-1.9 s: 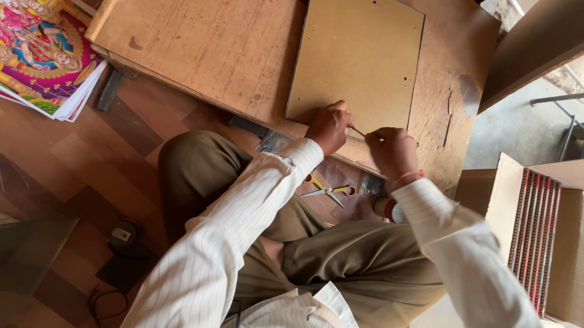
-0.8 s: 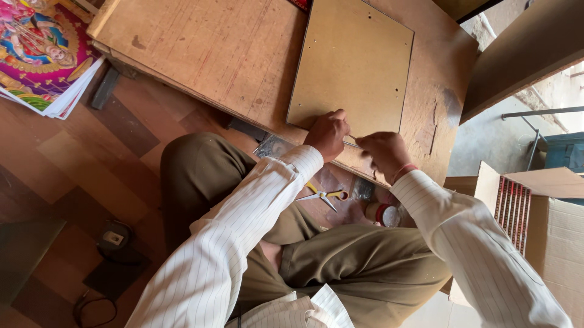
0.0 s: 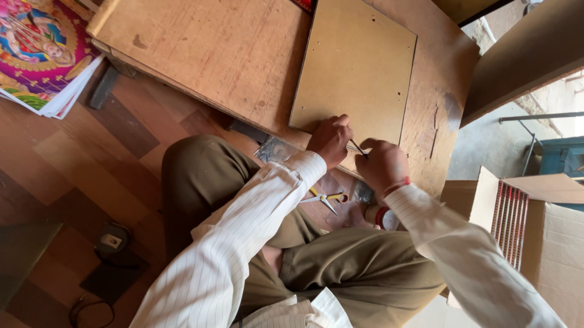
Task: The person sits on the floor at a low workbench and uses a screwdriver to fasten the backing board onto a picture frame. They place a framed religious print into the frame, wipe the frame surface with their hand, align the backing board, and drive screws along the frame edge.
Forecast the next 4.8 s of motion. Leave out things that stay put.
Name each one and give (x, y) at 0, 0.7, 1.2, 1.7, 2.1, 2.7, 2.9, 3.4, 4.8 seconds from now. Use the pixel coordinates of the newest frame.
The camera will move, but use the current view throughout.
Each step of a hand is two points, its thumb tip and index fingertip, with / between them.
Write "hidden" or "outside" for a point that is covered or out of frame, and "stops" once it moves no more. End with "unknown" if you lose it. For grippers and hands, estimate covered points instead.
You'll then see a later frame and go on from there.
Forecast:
black-handled screwdriver: (362, 152) (365, 153) (378, 183) (387, 197) (385, 195) (383, 192) (382, 191) (381, 187) (377, 180)
gold-orange framed religious print: (354, 75) (353, 82) (356, 98) (355, 110) (354, 115) (352, 113) (352, 112) (352, 109) (353, 105)
left hand: (340, 140)/(347, 141) (346, 156)/(345, 155) (355, 177)/(361, 176) (359, 163)/(361, 165) (359, 171)/(360, 175) (358, 173)/(363, 178) (359, 172)/(363, 176) (357, 168)/(362, 173) (357, 167)/(363, 172)
right hand: (360, 155)/(363, 149) (369, 154)/(370, 160) (383, 185)/(382, 181) (386, 202)/(389, 196) (385, 200)/(386, 195) (383, 196)/(383, 192) (383, 196)/(383, 192) (381, 190)/(381, 188) (379, 190)/(378, 182)

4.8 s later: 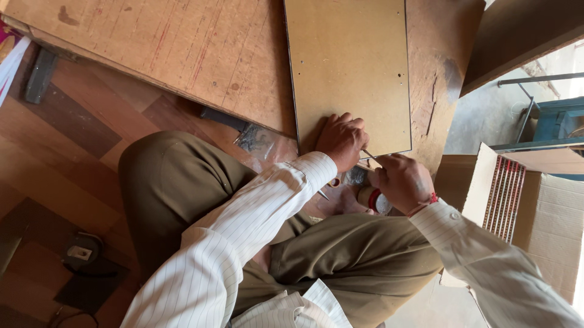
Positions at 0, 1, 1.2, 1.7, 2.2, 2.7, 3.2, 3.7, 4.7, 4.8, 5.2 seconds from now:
right hand: (377, 172)/(376, 162) (381, 172)/(381, 166) (384, 160)/(380, 159) (378, 169)/(376, 159) (385, 159)/(381, 158) (380, 165)/(379, 162) (378, 164)/(378, 164) (385, 158)/(383, 157) (384, 153)/(381, 155) (382, 155)/(383, 153) (381, 169)/(378, 158)

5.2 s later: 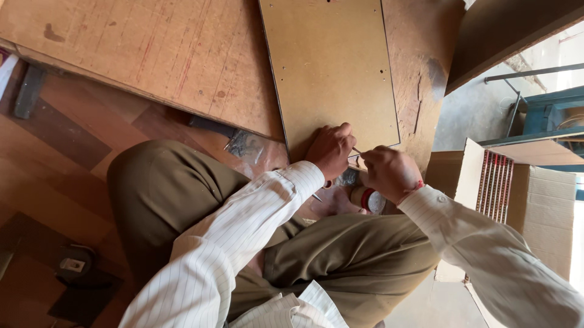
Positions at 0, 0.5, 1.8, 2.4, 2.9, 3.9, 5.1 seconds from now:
right hand: (368, 168)/(364, 158) (367, 156)/(370, 148) (375, 156)/(371, 155) (368, 157)/(365, 154) (367, 158)/(367, 155) (366, 148)/(372, 138) (366, 156)/(369, 154)

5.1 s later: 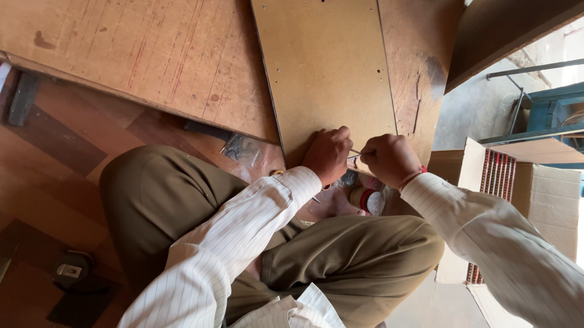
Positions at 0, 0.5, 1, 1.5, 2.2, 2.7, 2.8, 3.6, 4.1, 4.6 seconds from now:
black-handled screwdriver: (361, 154) (364, 156) (392, 140) (390, 144) (389, 152) stops
gold-orange framed religious print: (326, 74) (330, 78) (351, 90) (340, 87) (531, 104) (443, 194) (447, 198) (447, 192) (571, 220) hidden
left hand: (342, 154)/(346, 155) (340, 153)/(346, 152) (341, 164)/(337, 157) (287, 73)/(278, 71) (475, 158)/(531, 135) (434, 206)/(454, 167) (431, 117)/(436, 57) (372, 133)/(371, 126) (491, 150)/(486, 128) (301, 115)/(299, 110)
right hand: (363, 157)/(366, 155) (366, 156)/(366, 157) (384, 143)/(392, 136) (372, 146)/(379, 128) (500, 185)/(488, 121) (433, 207)/(422, 186) (439, 214)/(427, 194) (443, 237)/(429, 215) (503, 265)/(493, 254) unknown

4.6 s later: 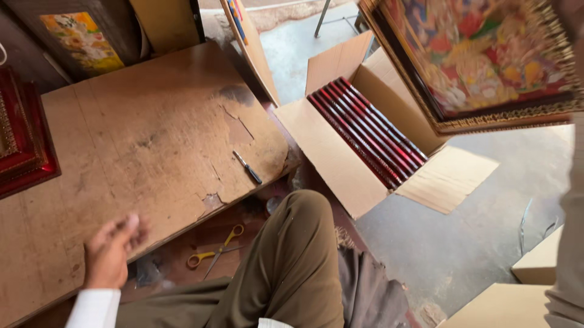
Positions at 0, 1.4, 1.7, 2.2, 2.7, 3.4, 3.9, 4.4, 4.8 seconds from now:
gold-orange framed religious print: hidden (409, 76) (382, 89) (376, 104) (372, 103) (363, 100) (327, 91) hidden hidden
red picture frame with gold trim: (11, 128) (11, 128) (11, 128) (11, 128) (11, 128) (11, 128) (11, 128) outside outside
left hand: (132, 220)/(137, 215) (127, 261)/(131, 258) (132, 258)/(135, 257) (137, 256)/(141, 256) (142, 253)/(146, 251) (145, 243)/(148, 242) (74, 198)/(46, 195) (42, 160)/outside (13, 186)/(11, 186)

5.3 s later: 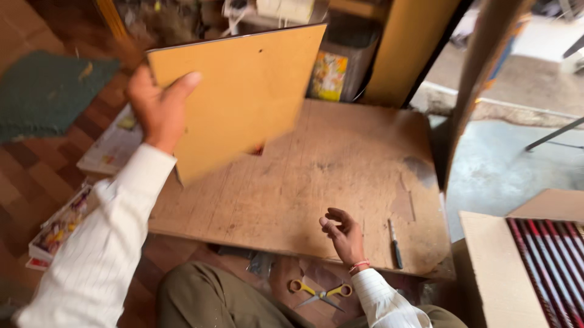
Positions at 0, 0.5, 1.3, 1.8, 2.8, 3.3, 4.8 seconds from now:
black-handled screwdriver: (395, 244) (395, 244) (394, 233) (393, 218) (264, 208) (262, 207) (279, 125)
red picture frame with gold trim: (235, 98) (299, 197) (302, 218) (309, 212) (320, 208) (316, 207) (313, 218)
tan backing board: (235, 98) (299, 196) (303, 217) (312, 212) (326, 208) (324, 204) (231, 98)
left hand: (192, 82)/(177, 69) (238, 160)/(239, 155) (245, 203)/(241, 193) (246, 196)/(244, 190) (243, 199)/(243, 196) (256, 200)/(248, 194) (246, 196)/(237, 191)
right hand: (323, 219)/(329, 209) (353, 250)/(347, 246) (379, 237)/(387, 236) (385, 217)/(384, 218) (259, 207)/(258, 207) (258, 207)/(259, 209) (263, 111)/(263, 110)

